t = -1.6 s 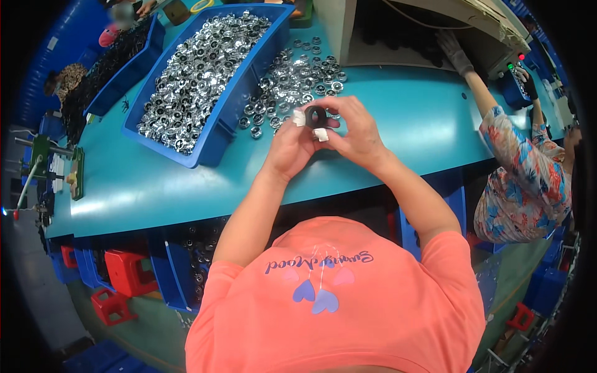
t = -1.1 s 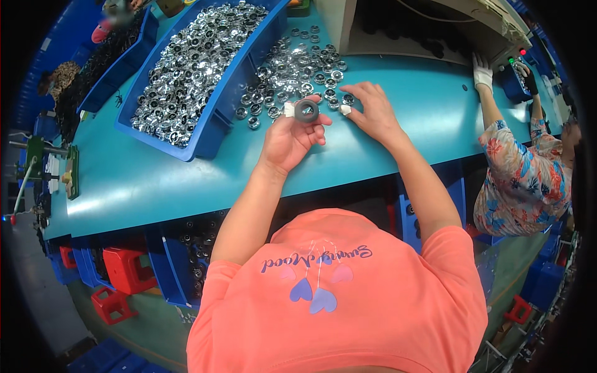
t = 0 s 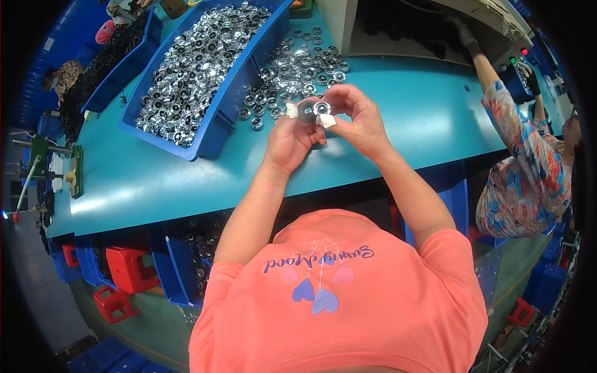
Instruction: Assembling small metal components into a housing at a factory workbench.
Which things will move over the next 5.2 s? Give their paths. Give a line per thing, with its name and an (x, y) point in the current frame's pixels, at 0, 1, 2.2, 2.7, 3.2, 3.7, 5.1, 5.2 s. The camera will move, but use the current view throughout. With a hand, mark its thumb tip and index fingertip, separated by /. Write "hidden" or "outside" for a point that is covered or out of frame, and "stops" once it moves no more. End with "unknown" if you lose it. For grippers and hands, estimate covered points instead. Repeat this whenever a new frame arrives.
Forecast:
chrome wheel hub: (322, 109) (315, 117) (307, 114) hidden hidden hidden hidden hidden
left hand: (292, 105)/(318, 100) (304, 109)/(318, 101) (311, 112)/(311, 101) (309, 110)/(311, 98) (303, 108)/(302, 99) (292, 106)/(296, 95) (302, 109)/(308, 92) (305, 109)/(309, 93)
right hand: (323, 117)/(323, 98) (319, 124)/(319, 114) (317, 118)/(312, 105) (317, 117)/(311, 103) (312, 121)/(302, 104) (304, 122)/(298, 103) (318, 109)/(307, 96) (318, 109)/(307, 96)

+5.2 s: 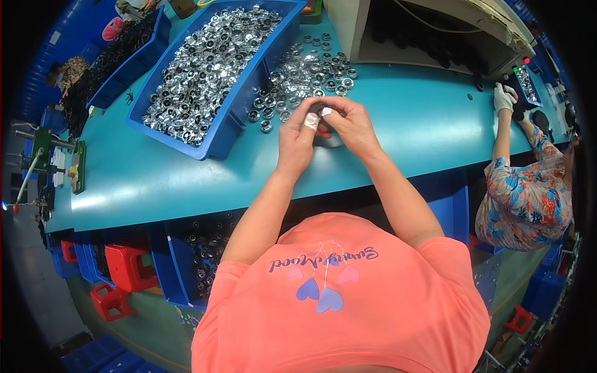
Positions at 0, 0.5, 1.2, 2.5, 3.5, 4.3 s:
black rubber tire: (316, 111) (310, 110) (311, 111) (314, 114) (319, 119) (316, 124)
chrome wheel hub: hidden (310, 110) (311, 111) (314, 113) (318, 120) (315, 125)
left hand: (314, 113)/(319, 97) (295, 107)/(309, 96) (298, 108)/(312, 95) (323, 123)/(311, 98) (308, 113)/(316, 116) (304, 113)/(313, 118)
right hand: (327, 114)/(316, 101) (326, 114)/(315, 100) (320, 114)/(314, 93) (326, 108)/(311, 102) (319, 125)/(319, 111) (315, 134)/(317, 127)

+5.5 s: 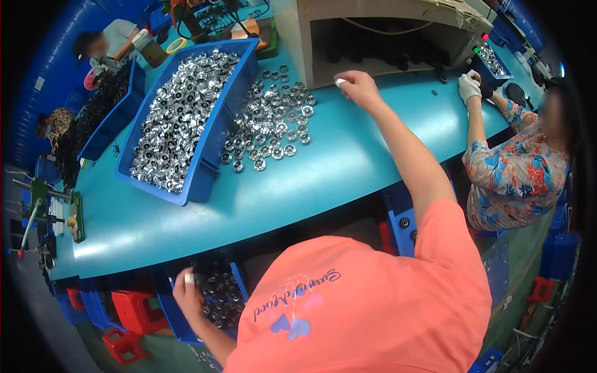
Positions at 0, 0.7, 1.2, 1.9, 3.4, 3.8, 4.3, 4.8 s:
black rubber tire: hidden hidden (330, 70) (272, 140) (276, 144) stops
chrome wheel hub: (305, 139) (305, 139) (305, 139) hidden (294, 141) (290, 141) stops
left hand: (191, 276)/(184, 270) (280, 193)/(281, 184) (289, 180)/(293, 171) (256, 142)/(271, 127) (286, 151)/(271, 137) (284, 148)/(277, 135) (279, 146)/(282, 131) (275, 147)/(281, 131)
right hand: (337, 85)/(338, 80) (340, 76)/(344, 65) (326, 71)/(331, 58) (291, 138)/(285, 118) (297, 151)/(291, 136) stops

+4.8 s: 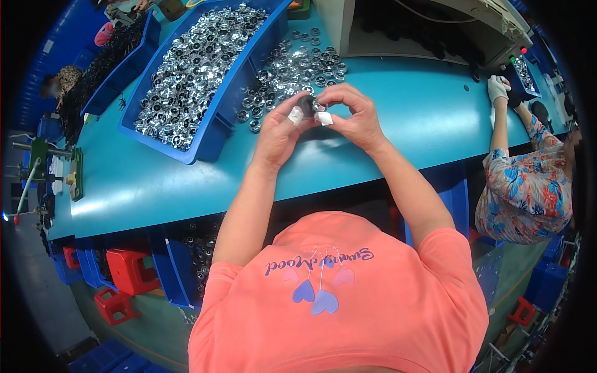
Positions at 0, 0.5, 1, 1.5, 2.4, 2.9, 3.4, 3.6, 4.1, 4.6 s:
chrome wheel hub: (316, 105) (311, 106) hidden hidden hidden hidden (300, 108) (302, 109) (306, 110) (310, 112)
left hand: (300, 110)/(307, 94) (301, 109)/(309, 95) (309, 110)/(313, 98) (301, 109)/(303, 100) (303, 111)/(304, 100) (298, 110)/(304, 99) (307, 117)/(306, 94) (315, 121)/(306, 91) (320, 126)/(313, 94) (323, 126)/(319, 100)
right hand: (322, 115)/(322, 101) (321, 118)/(317, 107) (315, 121)/(315, 107) (313, 126)/(305, 108) (313, 125)/(306, 114) (310, 124)/(305, 114) (318, 119)/(309, 108) (319, 115)/(310, 101) (317, 115)/(313, 108) (321, 108)/(310, 103)

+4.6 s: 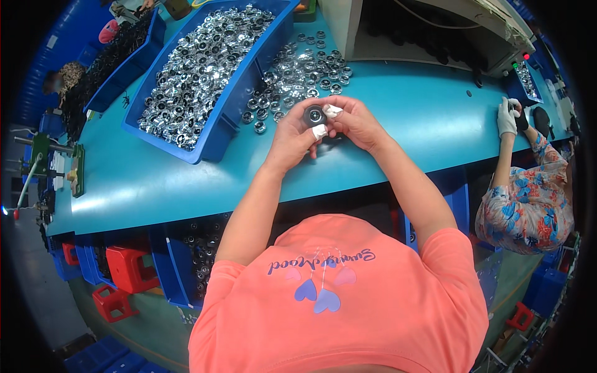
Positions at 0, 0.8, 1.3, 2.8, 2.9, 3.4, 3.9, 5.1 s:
black rubber tire: (314, 116) (318, 115) (319, 119) (311, 120) (311, 120) (235, 197) hidden hidden
left hand: (327, 129)/(324, 103) (318, 122)/(321, 104) (326, 132)/(327, 105) (322, 131)/(310, 111) (322, 132)/(311, 111) (253, 198)/(235, 175) (219, 222)/(208, 208) (286, 108)/(307, 99)
right hand: (326, 111)/(316, 106) (325, 111)/(318, 102) (326, 112)/(317, 95) (323, 117)/(315, 101) (322, 120)/(314, 103) (357, 75)/(349, 71) (370, 41)/(381, 34) (345, 86)/(343, 77)

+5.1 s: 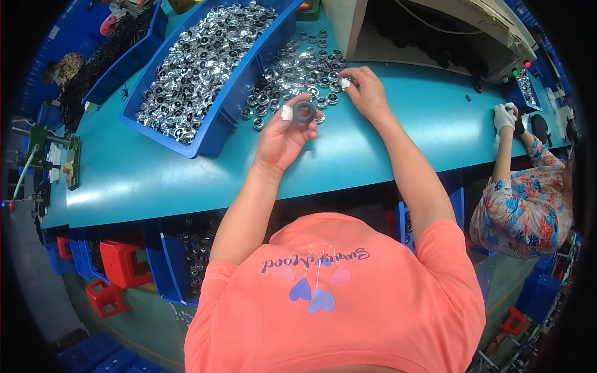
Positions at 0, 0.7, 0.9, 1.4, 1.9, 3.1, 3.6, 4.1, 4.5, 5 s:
black rubber tire: (303, 112) (304, 113) (304, 112) (300, 108) (301, 111) (285, 103) (287, 104) (289, 104) stops
chrome wheel hub: (348, 77) (352, 75) (351, 73) (339, 85) (332, 89) (297, 97) (296, 102) stops
left hand: (285, 105)/(307, 96) (288, 109)/(307, 96) (288, 109)/(306, 96) (312, 119)/(298, 97) (312, 121)/(299, 99) (270, 105)/(285, 96) (273, 104)/(289, 97) (273, 104)/(290, 96) (286, 105)/(300, 98) (289, 104)/(299, 94)
right hand: (345, 85)/(344, 76) (349, 79)/(347, 68) (348, 79)/(346, 67) (340, 86)/(341, 76) (332, 97)/(327, 82) (301, 106)/(300, 91) (299, 111)/(300, 100) (305, 108)/(299, 97) (309, 99)/(304, 92) (305, 106)/(299, 94)

